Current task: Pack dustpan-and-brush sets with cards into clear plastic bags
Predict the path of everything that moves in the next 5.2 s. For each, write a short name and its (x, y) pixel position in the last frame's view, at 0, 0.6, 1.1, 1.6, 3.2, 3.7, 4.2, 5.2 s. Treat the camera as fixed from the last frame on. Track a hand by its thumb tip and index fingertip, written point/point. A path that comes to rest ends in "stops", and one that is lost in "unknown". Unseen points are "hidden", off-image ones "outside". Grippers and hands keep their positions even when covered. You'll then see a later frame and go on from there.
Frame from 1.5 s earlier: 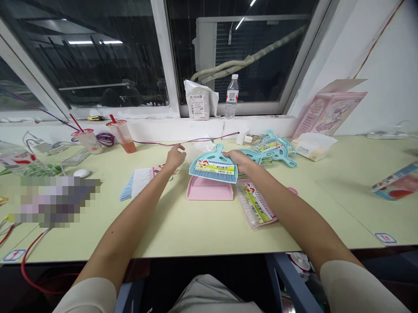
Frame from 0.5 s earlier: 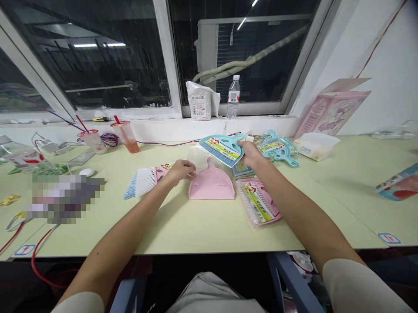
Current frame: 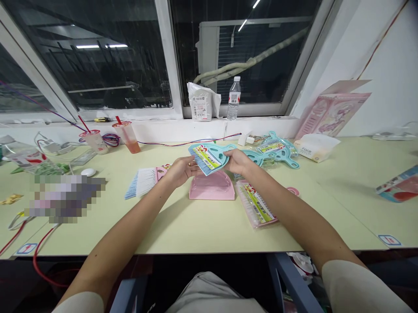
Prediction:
blue dustpan-and-brush set with card: (210, 157) (202, 156) (193, 153) (194, 154) (191, 152) (192, 155) (193, 157) (203, 158)
clear plastic bag: (210, 175) (213, 173) (216, 171) (214, 170) (220, 162) (235, 147) (229, 151) (219, 160)
left hand: (197, 157)/(200, 159) (189, 158)/(193, 156) (184, 156)/(185, 156) (184, 157)/(186, 156) (181, 156)/(183, 154) (178, 156)/(182, 153) (179, 157)/(184, 154) (189, 162)/(194, 159)
right hand: (222, 154)/(217, 150) (219, 151)/(217, 158) (219, 176)/(225, 172) (214, 174)/(223, 173) (231, 155)/(234, 155) (248, 142)/(253, 140) (245, 145)/(249, 143) (228, 148)/(224, 149)

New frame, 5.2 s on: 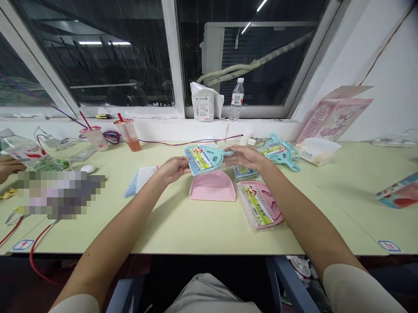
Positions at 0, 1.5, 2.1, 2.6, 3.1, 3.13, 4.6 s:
blue dustpan-and-brush set with card: (204, 158) (212, 161) (213, 150) (206, 159) (213, 177) (213, 177) (209, 174)
clear plastic bag: (220, 161) (213, 164) (211, 155) (209, 163) (213, 177) (213, 177) (209, 174)
left hand: (191, 162)/(195, 159) (190, 160)/(189, 157) (182, 145)/(189, 150) (188, 158)/(186, 152) (196, 162)/(196, 159) (196, 162)/(196, 159) (191, 159)/(187, 157)
right hand: (230, 149)/(226, 150) (241, 161)/(230, 151) (239, 161)/(233, 155) (233, 147)/(234, 150) (223, 162)/(219, 153) (223, 161)/(219, 153) (223, 155)/(223, 155)

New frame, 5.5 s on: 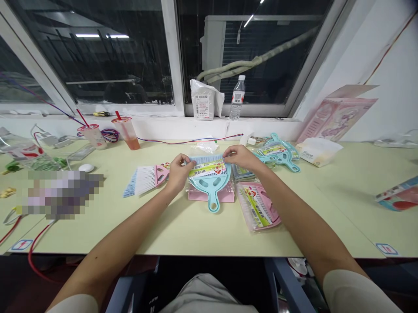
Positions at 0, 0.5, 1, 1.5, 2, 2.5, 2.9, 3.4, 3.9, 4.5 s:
blue dustpan-and-brush set with card: (210, 176) (213, 188) (213, 183) (209, 174) (206, 170) (210, 167) (212, 168) (213, 168) (207, 155) (227, 162)
clear plastic bag: (210, 176) (213, 186) (213, 181) (209, 173) (206, 170) (210, 167) (212, 168) (213, 169) (207, 156) (227, 163)
left hand: (196, 162)/(189, 163) (203, 169)/(199, 166) (200, 165)/(196, 164) (194, 159)/(188, 157) (181, 156)/(184, 153) (187, 155)/(186, 151) (187, 156)/(186, 155) (188, 157)/(187, 159) (186, 153)/(182, 152) (192, 163)/(188, 149)
right hand: (224, 160)/(224, 159) (209, 169)/(203, 173) (215, 165)/(211, 172) (227, 156)/(226, 161) (229, 153)/(225, 153) (231, 150)/(227, 147) (232, 151)/(231, 150) (232, 151)/(233, 151) (234, 139)/(237, 140) (244, 167)/(245, 167)

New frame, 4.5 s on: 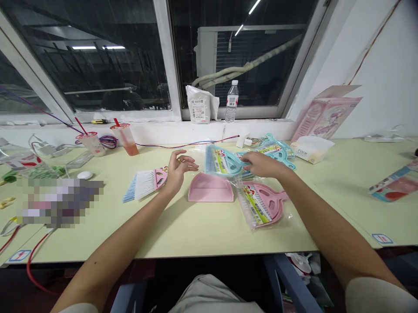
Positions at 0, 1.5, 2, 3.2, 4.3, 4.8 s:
blue dustpan-and-brush set with card: (225, 163) (266, 203) (259, 207) stops
clear plastic bag: (225, 163) (266, 206) (259, 208) stops
pink brush with white bristles: (153, 181) (153, 181) (153, 181) (148, 178) (213, 187) (212, 197)
left hand: (191, 164)/(186, 151) (194, 176)/(199, 174) (194, 176)/(199, 174) (169, 171)/(171, 170) (209, 163)/(205, 164) (208, 179)/(207, 175)
right hand: (241, 167)/(243, 167) (286, 196)/(279, 191) (280, 182)/(269, 172) (222, 177)/(223, 173) (223, 180)/(220, 179) (220, 184)/(224, 183)

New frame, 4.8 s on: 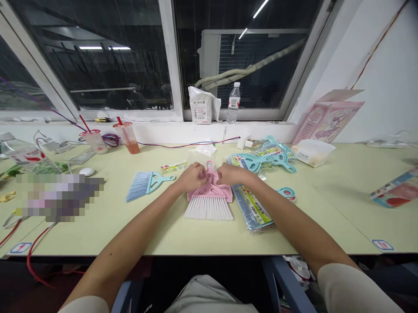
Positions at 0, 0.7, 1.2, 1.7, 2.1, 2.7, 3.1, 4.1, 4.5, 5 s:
pink dustpan: (210, 190) (210, 190) (213, 194) (213, 193) (213, 193) (214, 193) (214, 193) (210, 189) (208, 180) (211, 180)
pink brush with white bristles: (210, 197) (214, 192) (213, 188) (213, 186) (213, 186) (213, 186) (213, 187) (210, 183) (207, 174) (210, 175)
left hand: (208, 179)/(206, 175) (199, 180)/(205, 174) (205, 177)/(208, 178) (207, 177)/(207, 178) (207, 177)/(207, 178) (208, 179)/(205, 176) (208, 180)/(205, 176) (203, 173)/(203, 176) (194, 161)/(195, 165) (165, 168)/(162, 168)
right hand: (219, 185)/(223, 183) (221, 187)/(223, 185) (217, 183)/(222, 181) (216, 180)/(218, 173) (217, 179)/(217, 177) (218, 181)/(222, 184) (219, 183)/(223, 185) (219, 176)/(221, 176) (223, 171)/(224, 174) (225, 171)/(226, 174)

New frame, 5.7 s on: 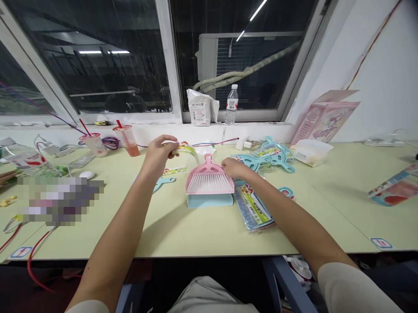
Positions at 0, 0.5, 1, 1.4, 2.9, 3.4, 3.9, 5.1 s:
pink dustpan: (210, 179) (210, 176) (210, 177) (210, 177) (176, 163) (177, 164) (182, 176) (183, 190)
pink brush with white bristles: (210, 175) (210, 171) (210, 172) (210, 172) (175, 160) (176, 161) (183, 172) (186, 185)
yellow-green printed card: (185, 150) (210, 176) (211, 178) (210, 180) (172, 168) (172, 168) (170, 180) (169, 193)
clear plastic bag: hidden hidden hidden hidden (204, 161) (201, 160) (209, 148) (207, 174)
left hand: (179, 146)/(177, 142) (196, 172)/(194, 169) (196, 176)/(195, 174) (197, 177)/(195, 174) (162, 161)/(162, 161) (164, 163)/(164, 162) (171, 166)/(172, 169) (179, 173)/(180, 179)
right hand: (225, 173)/(224, 173) (225, 172)/(224, 173) (221, 173)/(224, 173) (223, 173)/(224, 174) (209, 161)/(214, 161) (203, 163)/(209, 161) (222, 148)/(225, 146) (217, 159)/(221, 158)

